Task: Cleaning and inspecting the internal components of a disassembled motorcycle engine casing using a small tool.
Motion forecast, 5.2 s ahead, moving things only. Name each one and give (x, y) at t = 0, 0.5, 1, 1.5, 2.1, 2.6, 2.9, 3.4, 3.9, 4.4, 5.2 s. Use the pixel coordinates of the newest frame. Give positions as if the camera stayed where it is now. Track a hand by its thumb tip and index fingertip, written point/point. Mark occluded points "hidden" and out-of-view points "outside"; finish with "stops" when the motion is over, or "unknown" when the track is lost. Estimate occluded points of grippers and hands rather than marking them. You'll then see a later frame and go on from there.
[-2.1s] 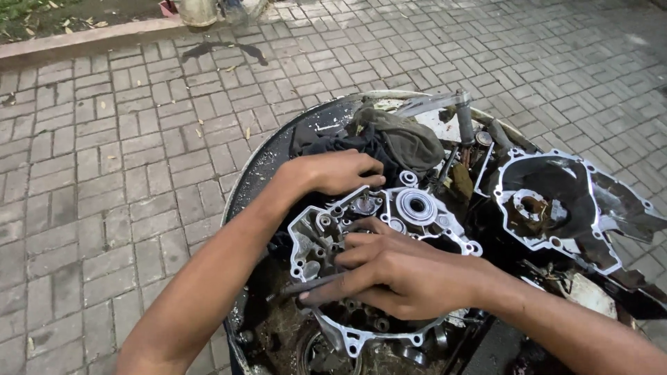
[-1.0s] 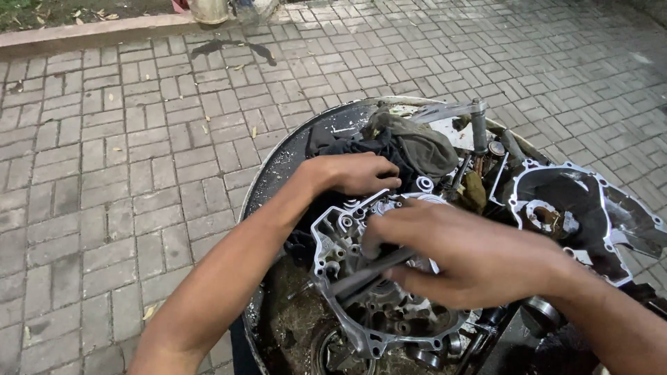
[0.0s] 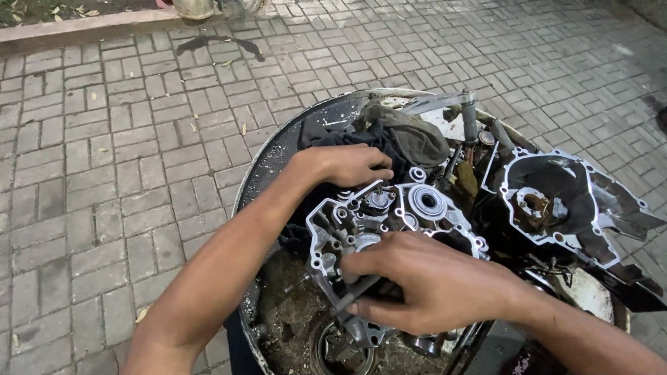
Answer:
small dark abrasive stick: (356, 293) (347, 282) outside hidden hidden (474, 206) (493, 220) (370, 295) (357, 272) (446, 282) (360, 279)
long dark wire brush: hidden hidden hidden (589, 357) (596, 197) (446, 170) (460, 185) stops
left hand: (395, 176)/(390, 170) (393, 177)/(383, 181) (393, 179)/(387, 179) (393, 179)/(386, 181) (391, 170)/(389, 175) (392, 177)/(384, 176) (391, 175)/(387, 178) (392, 177)/(382, 182) (391, 176)/(382, 183) (391, 172)/(389, 168) (391, 170)/(382, 182)
right hand: (347, 309)/(374, 304) (339, 298)/(377, 292) outside outside (615, 199)/(587, 154) (479, 215)/(442, 180) (494, 240)/(464, 206) (378, 304)/(376, 297) (369, 260)/(371, 282) (459, 290)/(441, 292) (367, 299)/(354, 296)

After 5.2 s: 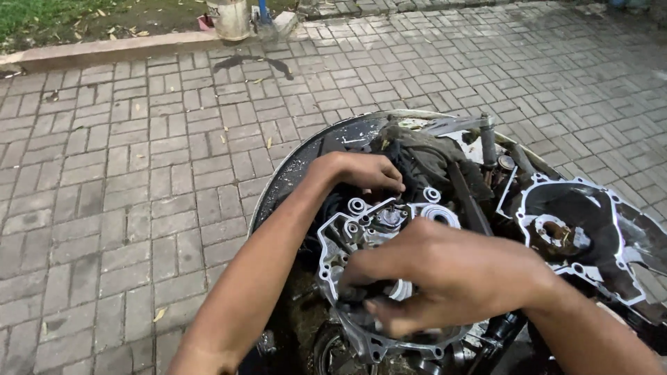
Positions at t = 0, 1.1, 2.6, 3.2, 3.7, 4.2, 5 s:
small dark abrasive stick: (360, 292) outside (352, 282) (345, 271) (344, 272) (348, 276) (350, 282)
right hand: (365, 311)/(353, 307) outside/(301, 372) (329, 296)/(330, 286) (322, 282)/(321, 272) (323, 281)/(329, 273) (325, 289)/(322, 282) (333, 300)/(339, 291)

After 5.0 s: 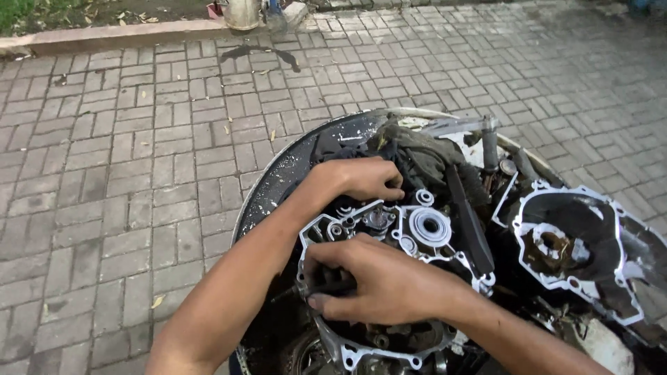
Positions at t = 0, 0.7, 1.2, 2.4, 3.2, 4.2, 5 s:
right hand: (313, 305)/(319, 296) (308, 304)/(303, 277) (309, 299)/(301, 280) (304, 286)/(302, 262) (304, 291)/(295, 291) (322, 306)/(311, 299) (324, 310)/(304, 303)

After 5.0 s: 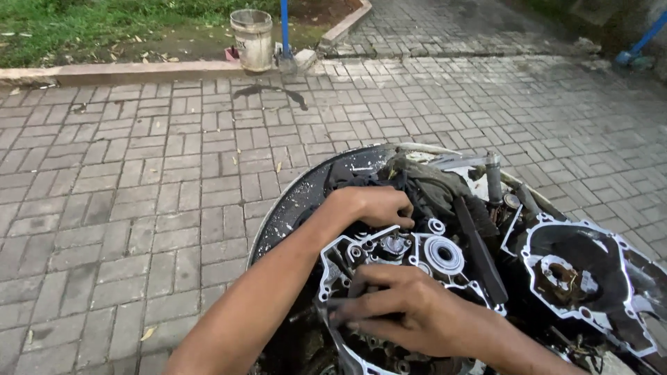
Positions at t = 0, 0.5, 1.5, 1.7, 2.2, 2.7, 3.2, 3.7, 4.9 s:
small dark abrasive stick: (344, 304) (348, 308) (366, 304) (367, 315) (348, 299) (348, 308) (354, 312) (351, 304) (351, 304)
right hand: (349, 327)/(329, 319) (354, 328)/(334, 322) (352, 313)/(331, 304) (362, 332)/(339, 330) (354, 308)/(325, 299) (358, 320)/(331, 316) (368, 330)/(337, 331) (356, 313)/(329, 307) (372, 320)/(342, 316)

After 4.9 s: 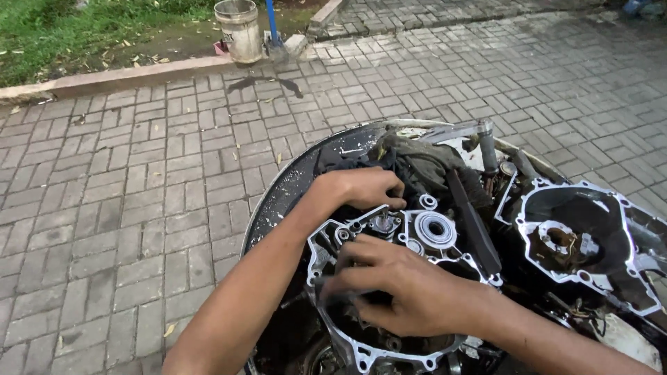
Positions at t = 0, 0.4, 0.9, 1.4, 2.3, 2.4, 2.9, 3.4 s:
small dark abrasive stick: (336, 285) (325, 283) (322, 296) (325, 273) (332, 296) (332, 299) (324, 277) (323, 272)
right hand: (358, 300)/(327, 297) (349, 302)/(313, 300) (356, 301)/(316, 313) (355, 289)/(314, 285) (356, 307)/(322, 313) (354, 316)/(326, 318) (349, 286)/(314, 291) (362, 281)/(315, 290)

